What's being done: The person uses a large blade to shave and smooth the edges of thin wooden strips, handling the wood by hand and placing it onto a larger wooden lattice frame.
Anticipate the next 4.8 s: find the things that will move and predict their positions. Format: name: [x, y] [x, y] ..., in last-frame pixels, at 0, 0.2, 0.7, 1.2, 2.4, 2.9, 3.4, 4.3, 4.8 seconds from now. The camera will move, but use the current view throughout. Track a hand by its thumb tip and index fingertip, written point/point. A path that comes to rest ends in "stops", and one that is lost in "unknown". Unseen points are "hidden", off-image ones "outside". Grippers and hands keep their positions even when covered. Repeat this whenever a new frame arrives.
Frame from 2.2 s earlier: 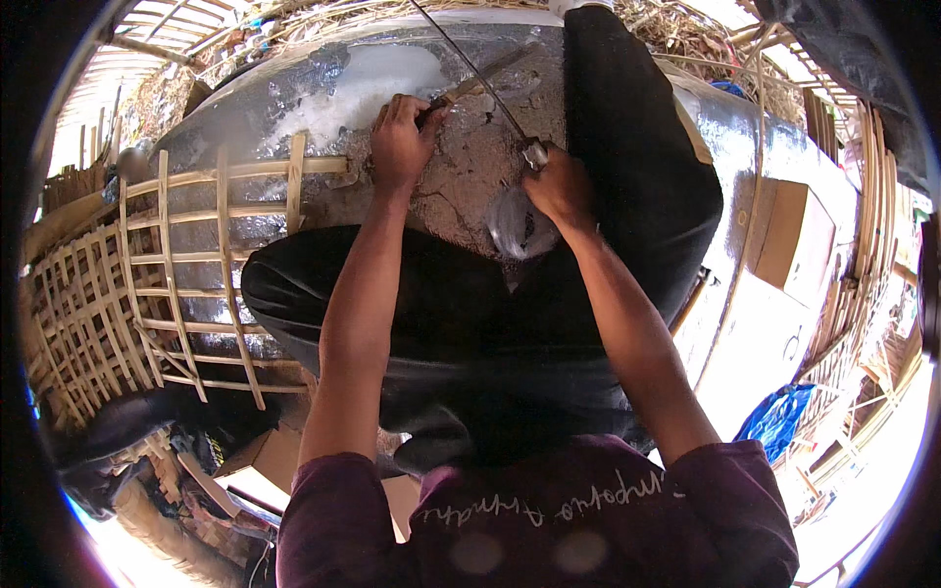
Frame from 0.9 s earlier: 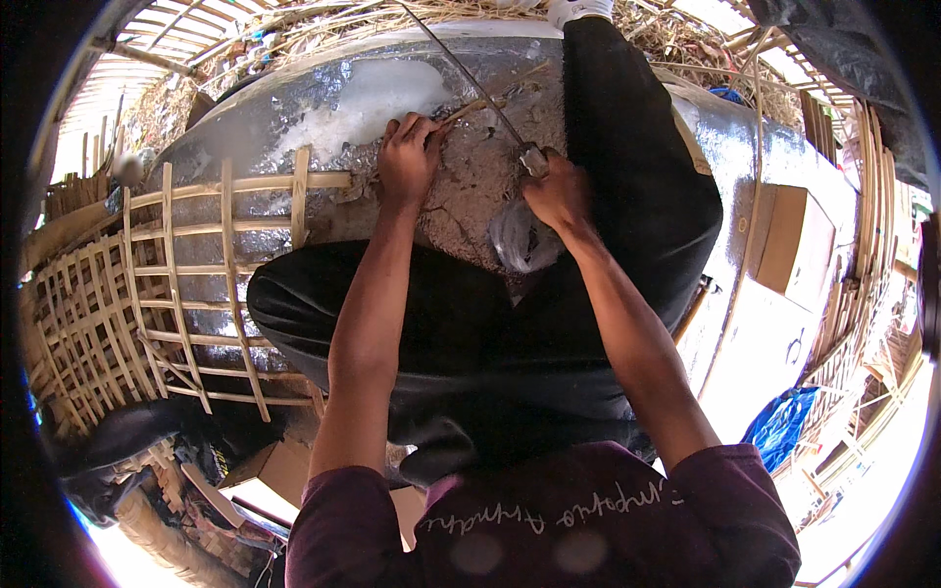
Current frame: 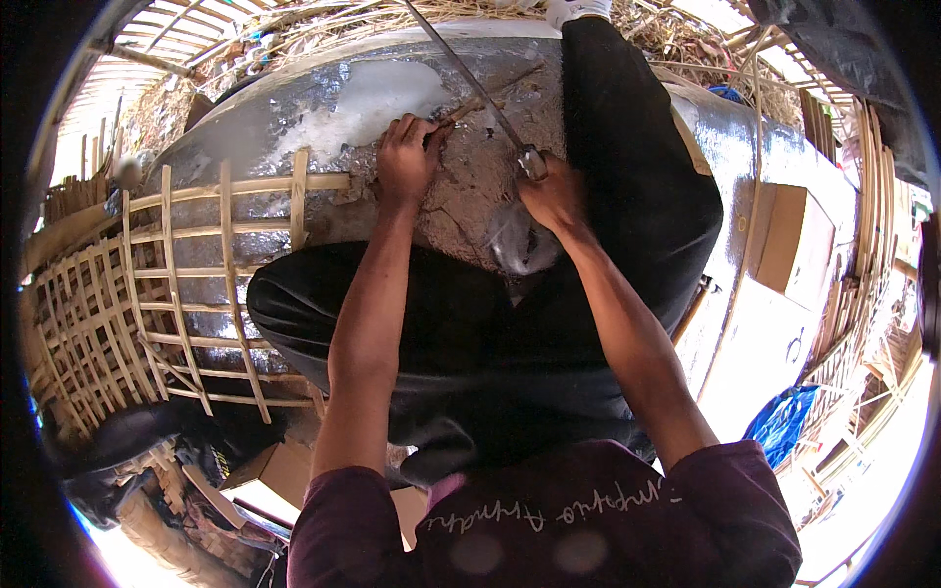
machete with long dark blade: [482, 94] [504, 60] [494, 74] [491, 86] [527, 74] [533, 71] [496, 106] stops
right hand: [522, 180]/[533, 162] [522, 130]/[530, 115] [526, 154]/[532, 137] [527, 165]/[532, 150] [529, 151]/[545, 140] [542, 147]/[555, 136] [540, 192]/[547, 173] stops

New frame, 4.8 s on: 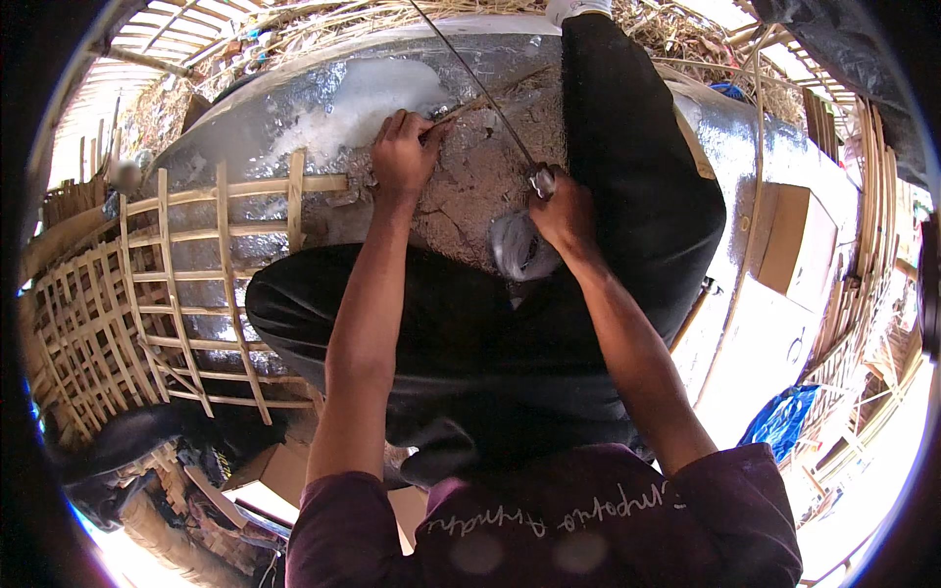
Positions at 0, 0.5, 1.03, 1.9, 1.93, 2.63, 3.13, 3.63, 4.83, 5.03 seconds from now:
machete with long dark blade: [491, 100] [565, 37] [524, 57] [561, 59] [543, 94] [492, 103] [546, 75] [493, 104] [480, 116] [462, 112]
pale flat bamboo strip: [459, 110] [448, 111] [456, 108] [451, 108] [449, 109] [454, 107] [448, 109] [457, 103] [492, 219] [492, 219]
right hand: [536, 193]/[540, 173] [546, 108]/[559, 95] [544, 141]/[554, 125] [535, 133]/[550, 122] [532, 158]/[545, 140] [537, 191]/[544, 173] [536, 152]/[550, 133] [538, 199]/[539, 187] [515, 202]/[530, 188] [506, 201]/[520, 185]

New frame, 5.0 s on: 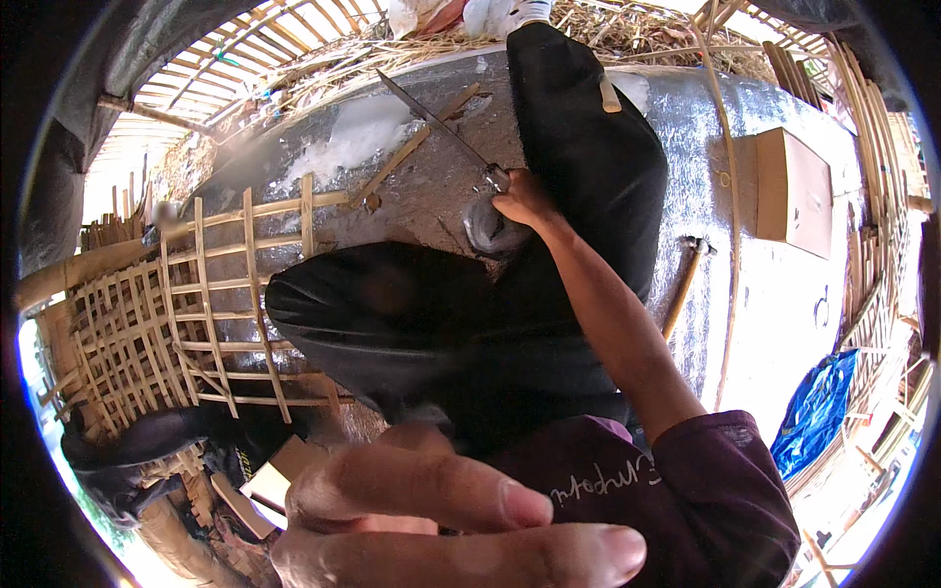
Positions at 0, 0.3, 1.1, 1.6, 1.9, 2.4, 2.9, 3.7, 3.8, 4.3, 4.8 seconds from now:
machete with long dark blade: [445, 131] [445, 128] [450, 126] [469, 119] [455, 114] [454, 117] [452, 118] [467, 114] [451, 114] [450, 108] [462, 95]
pale flat bamboo strip: [397, 159] [397, 159] [397, 159] [421, 137] [426, 119] [422, 120] [422, 127] [423, 127] [421, 129] [422, 127] [425, 121]
right hand: [493, 201]/[507, 187] [495, 197]/[509, 183] [501, 197]/[513, 188] [502, 193]/[508, 188] [506, 190]/[512, 172] [506, 188]/[513, 164] [500, 179]/[506, 158] [495, 167]/[498, 149] [500, 172]/[503, 153] [496, 166]/[497, 143] [498, 153]/[504, 137]

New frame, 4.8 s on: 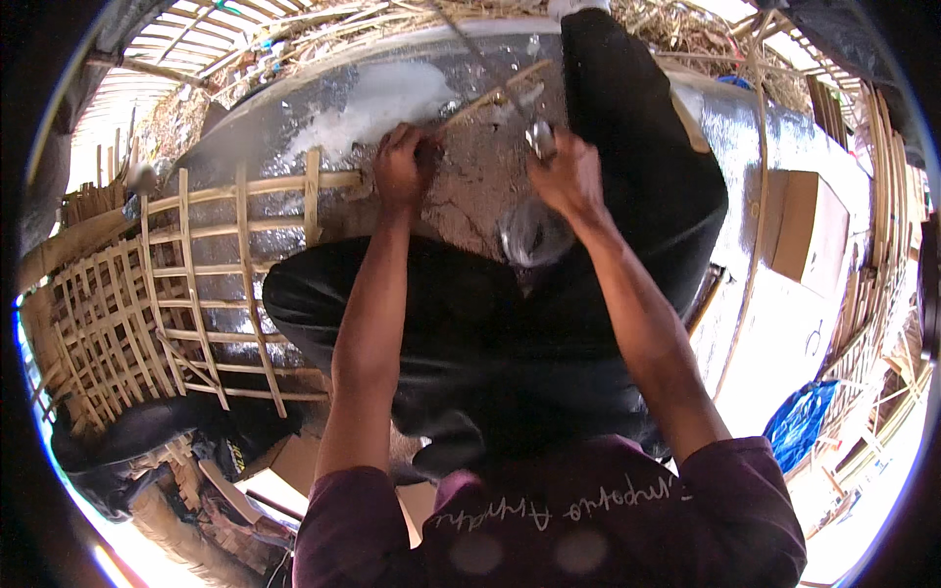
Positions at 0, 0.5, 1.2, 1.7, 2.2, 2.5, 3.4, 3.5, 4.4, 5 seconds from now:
machete with long dark blade: [497, 78] [497, 79] [566, 41] [567, 38] [560, 40] [502, 55] [462, 95] [445, 121] [458, 137] [458, 137]
pale flat bamboo strip: [462, 113] [460, 117] [451, 120] [451, 120] [450, 120] [446, 120] [394, 145] [391, 149] [469, 199] [484, 187]
left hand: [431, 138]/[425, 136] [430, 140]/[422, 137] [429, 139]/[420, 139] [430, 140]/[420, 141] [430, 139]/[419, 138] [432, 137]/[418, 140] [393, 178]/[397, 180] [391, 188]/[397, 189] [454, 236]/[453, 234] [467, 223]/[466, 227]
right hand: [531, 151]/[540, 134] [532, 150]/[541, 139] [532, 106]/[544, 89] [524, 98]/[547, 91] [523, 103]/[548, 87] [533, 133]/[541, 112] [526, 158]/[540, 132] [518, 164]/[530, 133] [505, 164]/[492, 164] [526, 147]/[510, 145]

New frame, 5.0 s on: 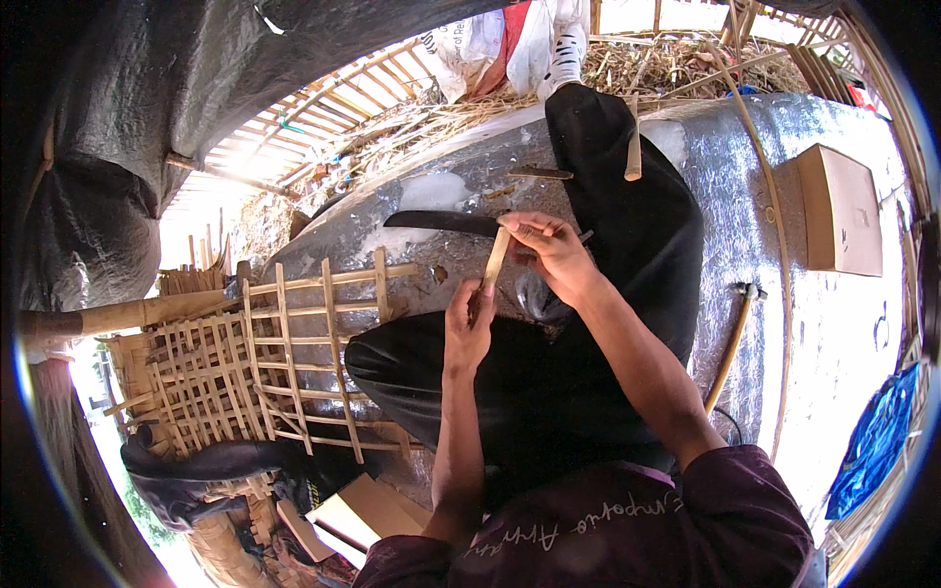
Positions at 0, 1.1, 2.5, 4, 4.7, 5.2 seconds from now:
pale flat bamboo strip: [496, 259] [462, 288] [482, 285] [467, 286] stops
left hand: [490, 288]/[493, 292] [464, 312]/[463, 316] [481, 301]/[474, 301] [424, 321]/[433, 323] [427, 321]/[436, 319] [418, 329]/[422, 321]
right hand: [516, 223]/[506, 224] [512, 186]/[507, 205] [478, 273]/[484, 277] [513, 232]/[514, 239] [521, 223]/[519, 229] [515, 220]/[518, 226]

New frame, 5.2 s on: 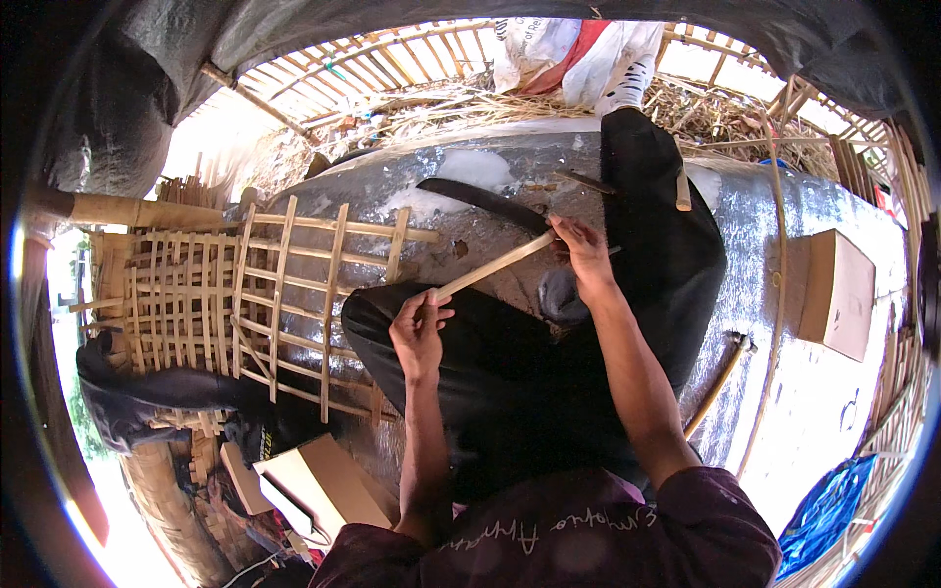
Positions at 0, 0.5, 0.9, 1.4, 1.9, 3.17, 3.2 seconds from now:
machete with long dark blade: [507, 207] [507, 207] [507, 207] [507, 207] [507, 207] [510, 266] [515, 267]
pale flat bamboo strip: [496, 265] [467, 275] [464, 271] [449, 248] [448, 260] [374, 371] [376, 371]
short dark bamboo offcut: [585, 181] [549, 191] [718, 249] [743, 302] stops
left hand: [431, 297]/[436, 291] [414, 308]/[415, 298] [405, 306]/[407, 296] [389, 289]/[393, 282] [381, 295]/[387, 286] [314, 406]/[327, 402] [315, 405]/[328, 400]
right hand: [553, 217]/[552, 224] [566, 212]/[561, 190] [706, 252]/[715, 240] [765, 307]/[785, 300] [571, 262]/[574, 231] [570, 247]/[548, 237] [570, 246]/[547, 236]

